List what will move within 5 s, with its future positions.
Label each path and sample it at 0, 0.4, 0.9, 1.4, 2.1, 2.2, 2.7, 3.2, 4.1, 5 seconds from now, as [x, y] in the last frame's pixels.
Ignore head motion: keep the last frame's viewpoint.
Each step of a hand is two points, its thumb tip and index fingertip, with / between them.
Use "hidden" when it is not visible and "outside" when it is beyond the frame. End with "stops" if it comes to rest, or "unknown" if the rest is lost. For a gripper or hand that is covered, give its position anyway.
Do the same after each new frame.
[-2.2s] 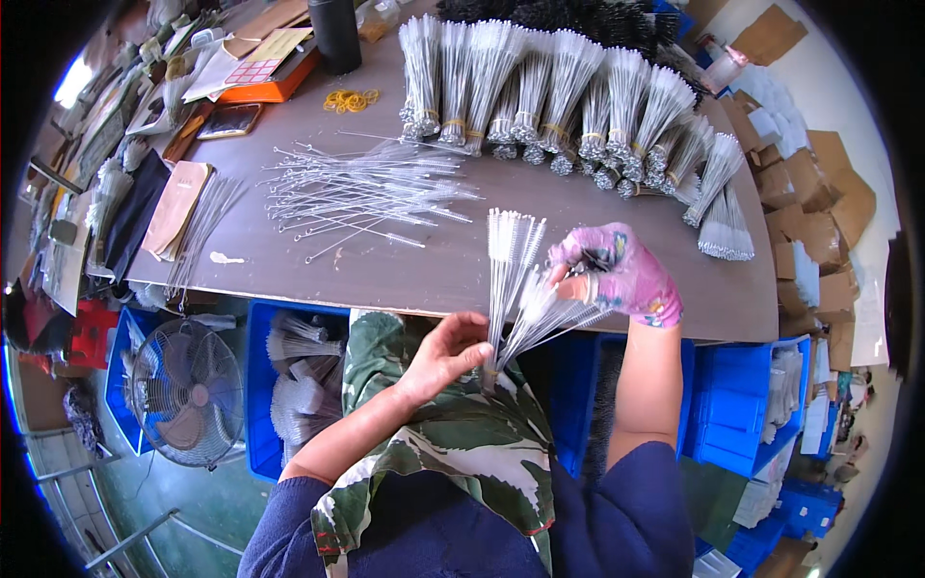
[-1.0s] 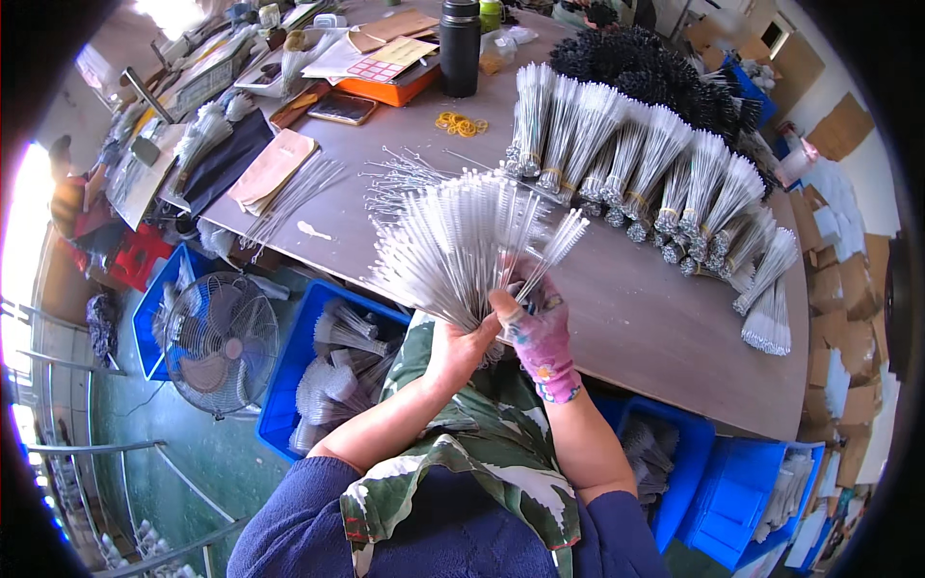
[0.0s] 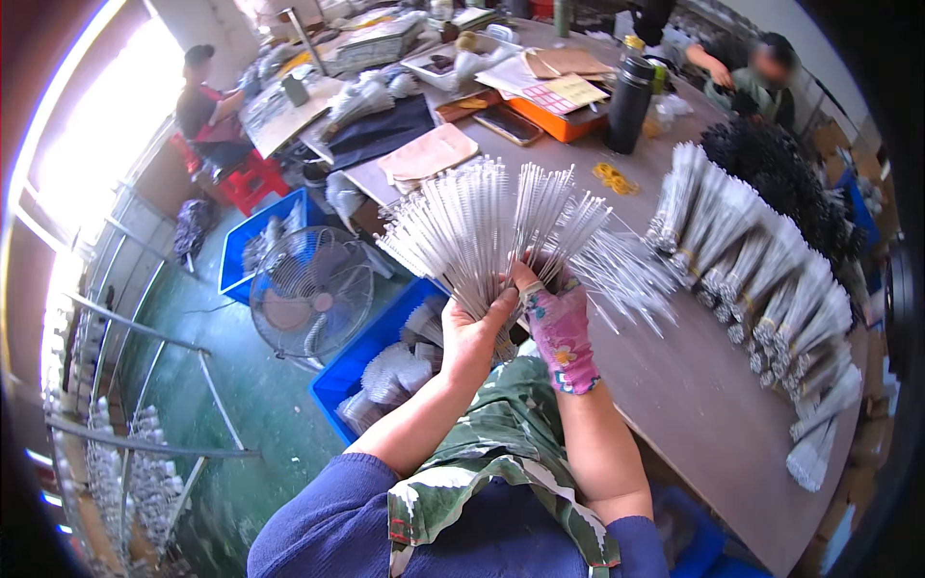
bundle of white wire brushes: [491, 253] [452, 254] [436, 266] [445, 271] [457, 266] [458, 268] [514, 298] [645, 416] [611, 434] [611, 439]
left hand: [508, 293]/[504, 279] [466, 287]/[461, 278] [457, 305]/[446, 305] [465, 305]/[459, 287] [449, 292]/[458, 277] [447, 292]/[457, 276] [526, 361]/[535, 304] [621, 459]/[649, 400] [612, 451]/[623, 426] [610, 450]/[624, 440]
right hand: [514, 269]/[516, 259] [511, 247]/[501, 249] [468, 276]/[460, 265] [476, 285]/[474, 270] [495, 273]/[495, 265] [499, 271]/[499, 264] [508, 341]/[525, 299] [619, 428]/[637, 412] [656, 403]/[655, 396] [672, 417]/[656, 427]

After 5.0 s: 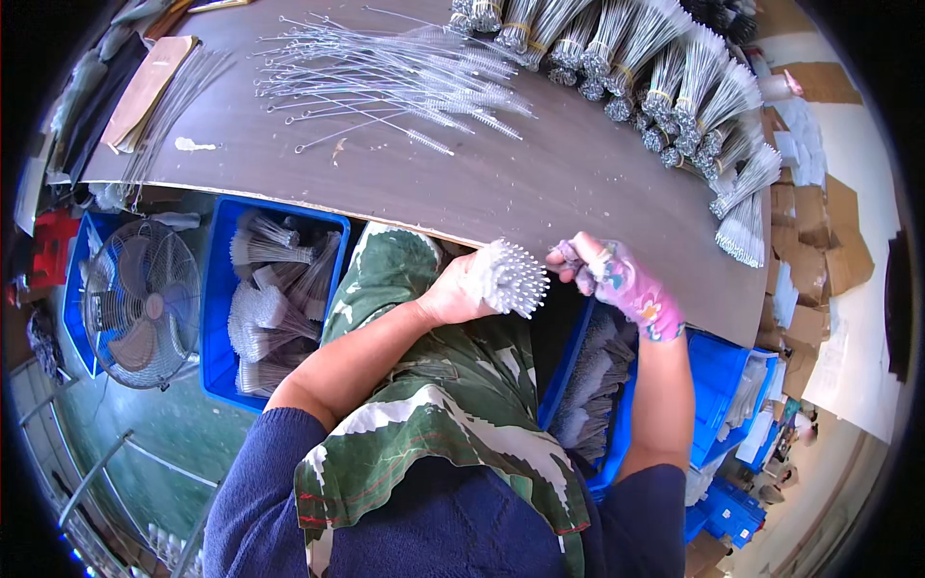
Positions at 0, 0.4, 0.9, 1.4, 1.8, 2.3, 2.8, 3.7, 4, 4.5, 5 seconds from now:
small thread snips: [564, 266] [559, 266] [554, 266] [548, 266] hidden hidden hidden [533, 312] [530, 312] [529, 309] [497, 317]
left hand: [512, 293]/[523, 273] [500, 308]/[513, 278] [498, 306]/[510, 283] [503, 296]/[510, 277] [504, 296]/[511, 276] [508, 304]/[520, 275] [510, 294]/[525, 264] [505, 288]/[510, 271] [496, 286]/[509, 265] stops
right hand: [576, 238]/[557, 252] [537, 250]/[556, 259] [530, 260]/[552, 262] [544, 256]/[555, 271] [545, 263]/[543, 270] [557, 323]/[549, 250] [480, 305]/[526, 250] [541, 310]/[522, 326] [536, 309]/[528, 327] [532, 307]/[523, 325] [502, 310]/[491, 330]

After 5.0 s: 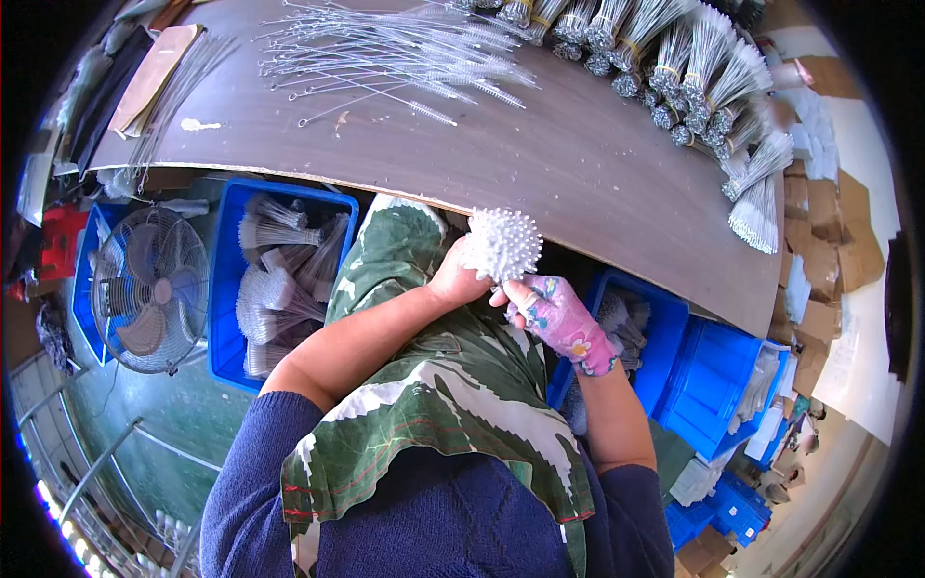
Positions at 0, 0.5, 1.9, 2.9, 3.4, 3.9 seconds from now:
small thread snips: [504, 292] [508, 296] [537, 283] [525, 301] [502, 292] [534, 286]
right hand: [509, 284]/[498, 305] [515, 294]/[504, 318] [536, 283]/[541, 294] [531, 298]/[521, 319] [507, 287]/[497, 310] [545, 280]/[528, 303]

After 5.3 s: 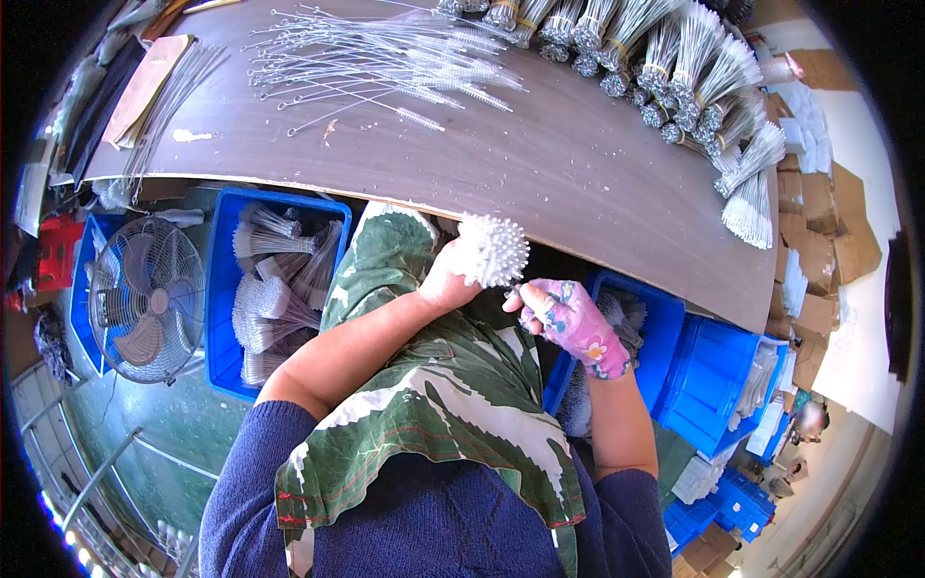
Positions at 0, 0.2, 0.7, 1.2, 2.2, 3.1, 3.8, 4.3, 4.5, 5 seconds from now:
small thread snips: [519, 293] [526, 290] [523, 285] [524, 282] [521, 286] [518, 286] [537, 269] [547, 283] [548, 281] [530, 280]
left hand: [490, 266]/[503, 247] [489, 268]/[503, 247] [489, 271]/[505, 252] [490, 271]/[507, 254] [491, 267]/[502, 258] [491, 268]/[504, 255] [508, 272]/[519, 249] [495, 261]/[499, 250] [490, 260]/[492, 251] [496, 267]/[494, 256]
right hand: [525, 290]/[514, 312] [536, 286]/[522, 310] [533, 281]/[526, 301] [527, 279]/[526, 300] [527, 280]/[522, 303] [526, 280]/[517, 306] [483, 280]/[523, 237] [535, 284]/[538, 256] [545, 279]/[529, 280] [535, 277]/[528, 296]

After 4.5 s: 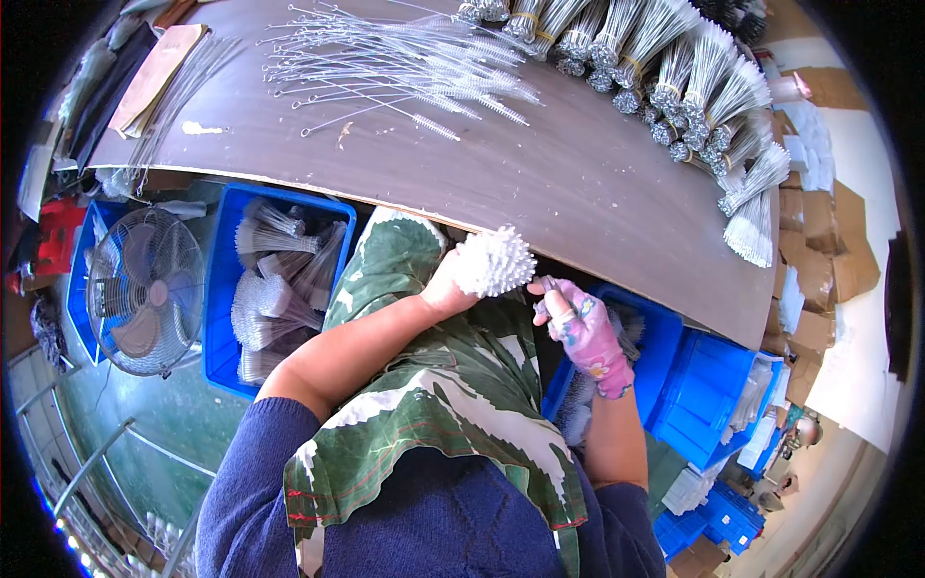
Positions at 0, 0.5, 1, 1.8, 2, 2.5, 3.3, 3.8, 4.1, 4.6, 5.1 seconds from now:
small thread snips: [554, 293] [536, 292] [531, 289] [543, 272] [546, 275] hidden hidden [549, 266] hidden hidden hidden
right hand: [552, 292]/[535, 292] [542, 290]/[534, 307] [535, 285]/[530, 301] [546, 269]/[551, 297] [547, 270]/[556, 297] [541, 270]/[552, 287] [534, 273]/[535, 302] [552, 260]/[557, 291] [535, 257]/[555, 272] [525, 248]/[554, 248] [515, 249]/[548, 246]

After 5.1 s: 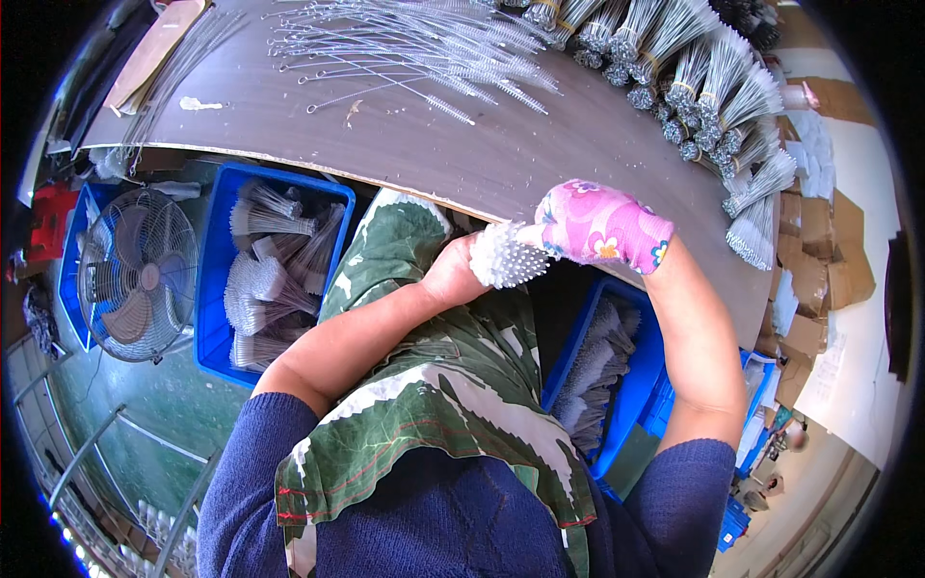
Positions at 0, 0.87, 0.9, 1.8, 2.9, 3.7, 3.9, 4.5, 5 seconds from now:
left hand: [499, 267]/[513, 248] [510, 277]/[519, 253] [512, 279]/[521, 253] [519, 279]/[532, 246] [505, 259]/[508, 247] [498, 263]/[506, 245] [497, 264]/[505, 246] [503, 263]/[505, 245] [514, 269]/[515, 244]
right hand: [526, 239]/[558, 237] [562, 276]/[568, 307] [563, 275]/[567, 305] [505, 280]/[544, 238] [580, 261]/[544, 276] [547, 242]/[549, 269] [543, 240]/[545, 267] [580, 259]/[564, 289] [574, 277]/[565, 297]

